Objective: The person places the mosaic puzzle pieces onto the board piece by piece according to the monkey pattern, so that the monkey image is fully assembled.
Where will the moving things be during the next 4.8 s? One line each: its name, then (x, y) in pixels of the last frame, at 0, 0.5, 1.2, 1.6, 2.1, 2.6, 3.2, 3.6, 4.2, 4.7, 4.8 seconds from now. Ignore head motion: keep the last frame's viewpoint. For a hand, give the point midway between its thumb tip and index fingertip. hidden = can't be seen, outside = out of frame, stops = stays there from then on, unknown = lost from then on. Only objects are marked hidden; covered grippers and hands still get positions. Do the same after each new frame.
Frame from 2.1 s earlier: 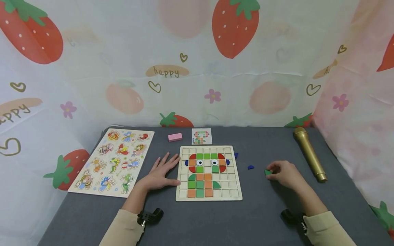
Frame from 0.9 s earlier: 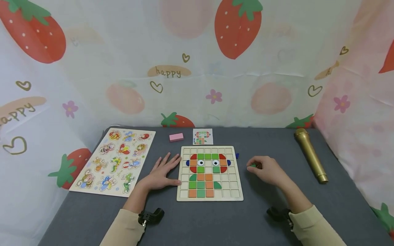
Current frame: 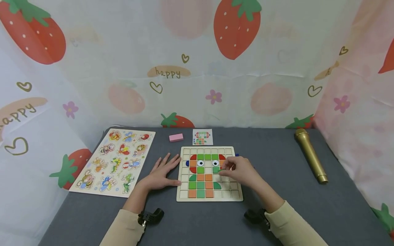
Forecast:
green quarter-circle puzzle piece: (223, 173) (205, 178) (187, 185) (183, 193) stops
right hand: (218, 169) (202, 174) (186, 182) (182, 187) (186, 184) (199, 175) (222, 167) (237, 164) (245, 165) stops

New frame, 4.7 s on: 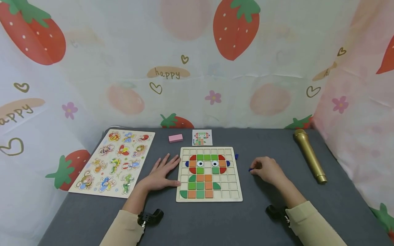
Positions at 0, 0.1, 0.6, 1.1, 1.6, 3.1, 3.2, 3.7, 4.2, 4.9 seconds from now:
blue semicircle puzzle piece: (251, 169) (250, 169) hidden hidden hidden (184, 185) stops
right hand: (245, 167) (245, 167) (239, 162) (228, 160) (215, 162) (182, 177) (180, 178) (179, 180) (190, 168) (212, 159)

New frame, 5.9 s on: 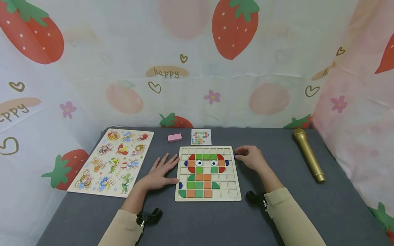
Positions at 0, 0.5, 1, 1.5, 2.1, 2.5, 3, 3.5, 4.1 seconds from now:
blue semicircle puzzle piece: (236, 156) (236, 156) (237, 155) (231, 155) (216, 166) (206, 172) (194, 178) (184, 179) (181, 178)
right hand: (231, 151) (230, 154) (231, 153) (226, 153) (212, 163) (203, 166) (193, 171) (183, 172) (179, 172)

